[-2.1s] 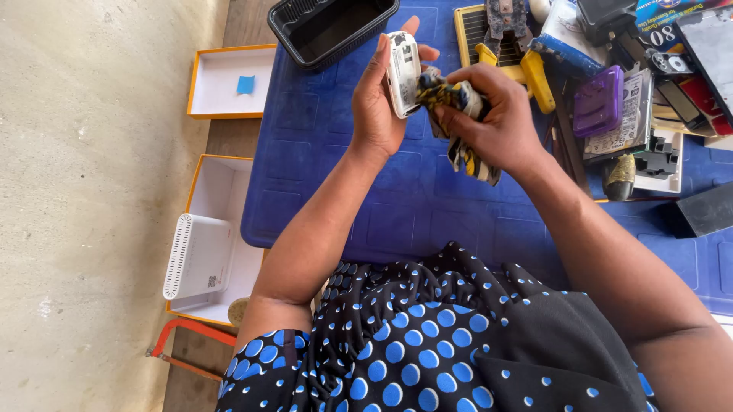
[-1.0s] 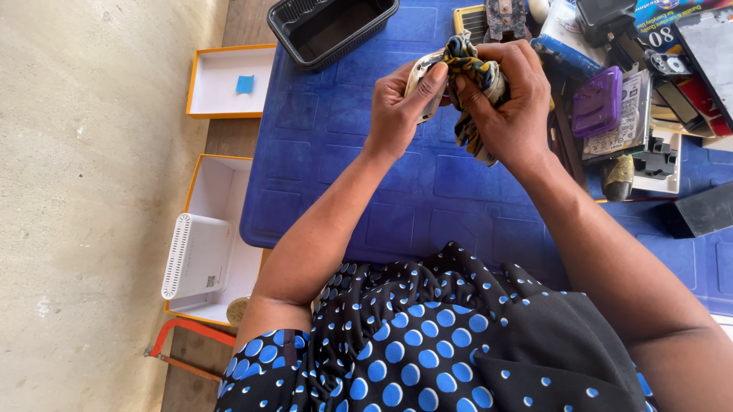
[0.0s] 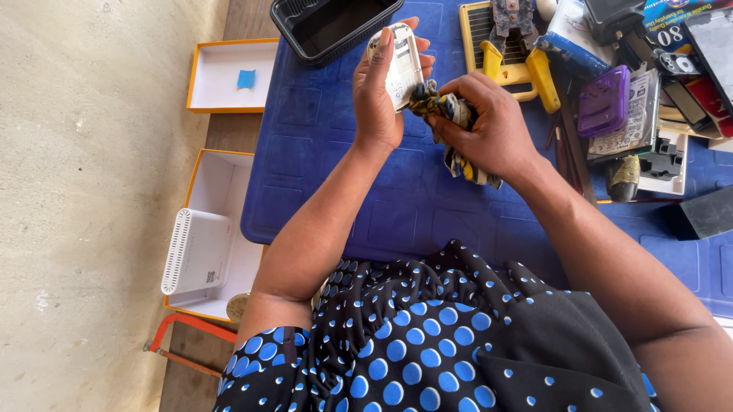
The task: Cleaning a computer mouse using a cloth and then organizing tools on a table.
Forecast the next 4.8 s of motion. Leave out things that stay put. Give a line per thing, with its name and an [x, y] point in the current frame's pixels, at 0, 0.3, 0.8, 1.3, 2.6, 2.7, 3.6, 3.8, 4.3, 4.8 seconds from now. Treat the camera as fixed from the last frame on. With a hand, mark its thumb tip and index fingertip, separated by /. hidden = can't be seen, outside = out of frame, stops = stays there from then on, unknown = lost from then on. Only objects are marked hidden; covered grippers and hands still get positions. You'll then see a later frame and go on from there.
white mouse-like device with black stripe: [397, 66] [402, 66] [406, 71] [417, 84] [403, 85] [403, 85] [418, 99] [411, 96] [403, 88] [418, 91]
yellow, black and white patterned cloth: [450, 117] [441, 130] [462, 116] [459, 109] [444, 127] [444, 127] [463, 104] [458, 110] [438, 137] [443, 127]
left hand: [384, 39]/[412, 21] [384, 39]/[416, 20] [393, 39]/[413, 34] [413, 45]/[426, 51] [382, 39]/[424, 54] [369, 40]/[423, 57] [419, 70]/[472, 49] [404, 65]/[463, 53] [392, 54]/[446, 40] [413, 62]/[464, 47]
right hand: [433, 124]/[442, 98] [423, 143]/[430, 112] [445, 125]/[450, 97] [441, 114]/[457, 83] [425, 136]/[429, 105] [426, 136]/[430, 106] [444, 99]/[456, 77] [438, 110]/[451, 85] [423, 154]/[428, 125] [425, 139]/[436, 105]

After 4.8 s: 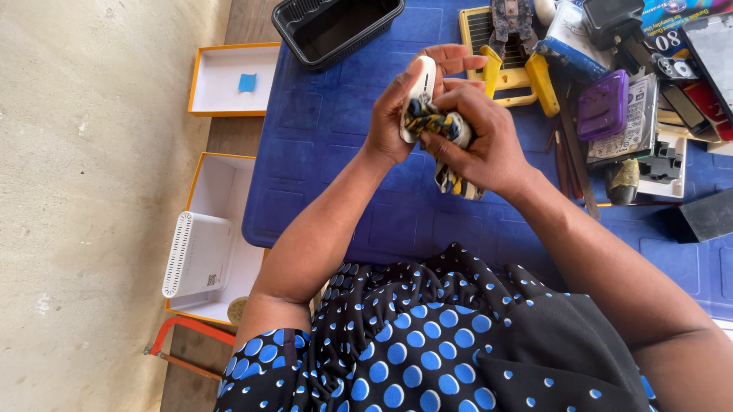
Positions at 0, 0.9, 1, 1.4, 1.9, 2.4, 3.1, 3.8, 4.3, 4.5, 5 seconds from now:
white mouse-like device with black stripe: [418, 94] [432, 105] [431, 104] [434, 116] [432, 102] [414, 87] [433, 102] [402, 83] [400, 79] [401, 80] [406, 83]
yellow, black and white patterned cloth: [443, 129] [481, 87] [480, 86] [462, 100] [477, 87] [459, 102] [481, 87] [458, 110] [449, 109] [443, 112] [419, 129]
left hand: [413, 65]/[463, 50] [433, 113]/[453, 52] [432, 110]/[453, 49] [447, 126]/[464, 74] [438, 113]/[446, 30] [405, 56]/[425, 45] [430, 68]/[453, 61] [385, 50]/[408, 39] [376, 53]/[402, 40] [373, 53]/[400, 40] [376, 58]/[400, 45]
right hand: [425, 141]/[435, 107] [463, 77]/[478, 60] [464, 78]/[479, 58] [445, 100]/[458, 73] [459, 80]/[475, 57] [438, 109]/[453, 76] [464, 72]/[478, 58] [436, 106]/[449, 86] [429, 114]/[448, 87] [427, 121]/[442, 88] [418, 149]/[415, 113]

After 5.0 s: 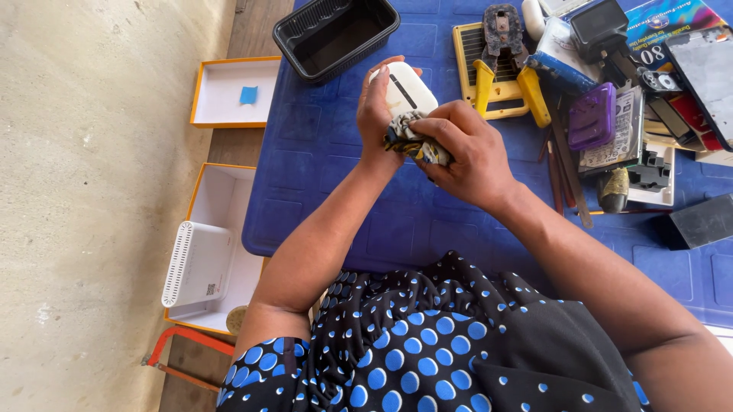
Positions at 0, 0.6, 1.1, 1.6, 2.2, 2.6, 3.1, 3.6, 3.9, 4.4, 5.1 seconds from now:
white mouse-like device with black stripe: [407, 95] [410, 96] [424, 108] [429, 109] [416, 100] [404, 95] [411, 100] [419, 106] [425, 110] [427, 110] [406, 96]
yellow, black and white patterned cloth: [418, 140] [461, 115] [473, 109] [478, 106] [464, 118] [457, 124] [463, 120] [468, 116] [473, 110] [473, 109] [458, 121]
left hand: [378, 71]/[401, 59] [392, 66]/[422, 54] [416, 75]/[444, 67] [420, 78]/[446, 70] [400, 70]/[427, 59] [385, 67]/[411, 53] [400, 70]/[428, 61] [412, 75]/[440, 68] [417, 79]/[443, 71] [417, 77]/[443, 70] [386, 67]/[412, 56]
right hand: [418, 160]/[415, 124] [437, 113]/[456, 91] [454, 98]/[470, 81] [460, 93]/[472, 79] [447, 109]/[461, 88] [438, 121]/[450, 99] [443, 114]/[457, 91] [450, 105]/[466, 84] [455, 97]/[468, 84] [455, 94]/[466, 84] [436, 117]/[451, 96]

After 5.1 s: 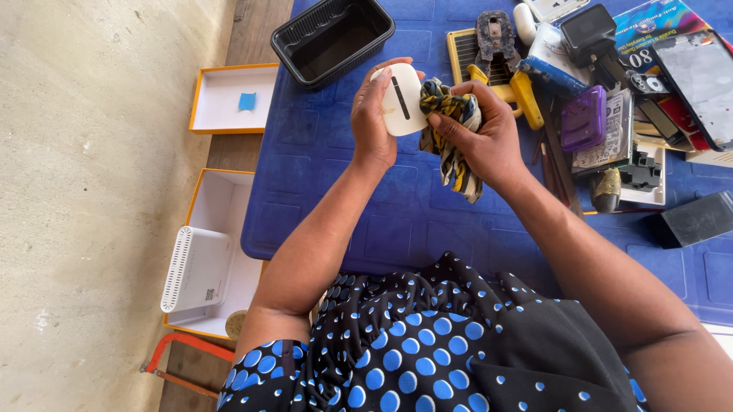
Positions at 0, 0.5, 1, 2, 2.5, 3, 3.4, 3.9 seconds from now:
white mouse-like device with black stripe: [402, 100] [395, 100] [411, 103] [416, 103] [413, 102] [424, 129] [426, 129] [431, 133]
yellow, black and white patterned cloth: [454, 124] [429, 132] [420, 142] [431, 128] [424, 134] [455, 113] [466, 113] [470, 114]
left hand: [382, 72]/[408, 61] [376, 72]/[398, 58] [382, 70]/[427, 68] [408, 74]/[425, 65] [405, 71]/[419, 68] [425, 81]/[439, 78] [432, 90]/[448, 82] [441, 102]/[448, 59]
right hand: [432, 120]/[447, 99] [420, 147]/[428, 114] [416, 159]/[416, 123] [424, 143]/[430, 108] [420, 151]/[422, 118] [437, 117]/[456, 92] [448, 109]/[460, 90] [455, 100]/[461, 90]

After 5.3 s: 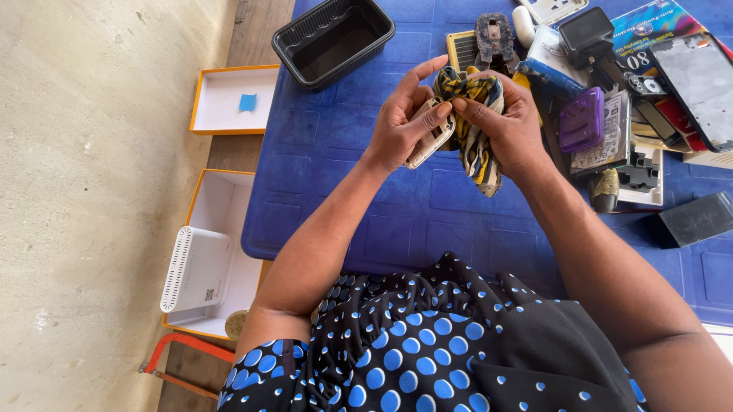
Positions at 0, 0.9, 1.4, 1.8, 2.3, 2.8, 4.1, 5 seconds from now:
white mouse-like device with black stripe: [429, 133] [434, 141] [435, 141] [429, 133] [422, 126] [419, 122] [414, 114] [406, 108]
yellow, black and white patterned cloth: [473, 114] [475, 113] [474, 113] [474, 115] [473, 117] [469, 116] [429, 127] [412, 149]
left hand: [447, 106]/[444, 58] [463, 133]/[450, 60] [462, 130]/[447, 61] [453, 113]/[435, 56] [442, 101]/[427, 53] [432, 91]/[423, 52] [410, 72]/[419, 76] [398, 66]/[412, 79]
right hand: [460, 101]/[462, 87] [451, 107]/[457, 92] [451, 104]/[457, 95] [454, 102]/[458, 95] [455, 100]/[458, 93] [452, 103]/[458, 94] [421, 147]/[426, 106] [415, 171]/[404, 136]

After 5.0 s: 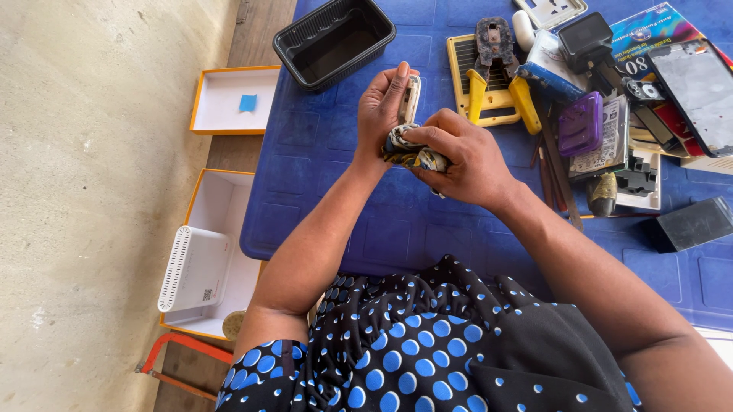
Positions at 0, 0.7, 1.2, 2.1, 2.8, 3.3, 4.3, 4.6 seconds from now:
white mouse-like device with black stripe: [409, 109] [417, 115] [420, 126] [426, 126] [426, 129] [431, 129] [412, 110] [418, 119]
yellow, black and white patterned cloth: [415, 150] [433, 130] [457, 113] [468, 118] [470, 119] [471, 117] [440, 137] [449, 134]
left hand: [402, 67]/[416, 80] [418, 75]/[430, 84] [426, 84]/[439, 90] [429, 86]/[448, 94] [446, 109]/[454, 89] [459, 127]/[458, 80] [406, 79]/[433, 60] [418, 83]/[444, 63]
right hand: [417, 172]/[407, 136] [424, 146]/[428, 108] [435, 120]/[451, 91] [450, 102]/[456, 88] [458, 96]/[459, 92] [458, 97]/[460, 88] [418, 147]/[434, 118] [424, 136]/[440, 110]

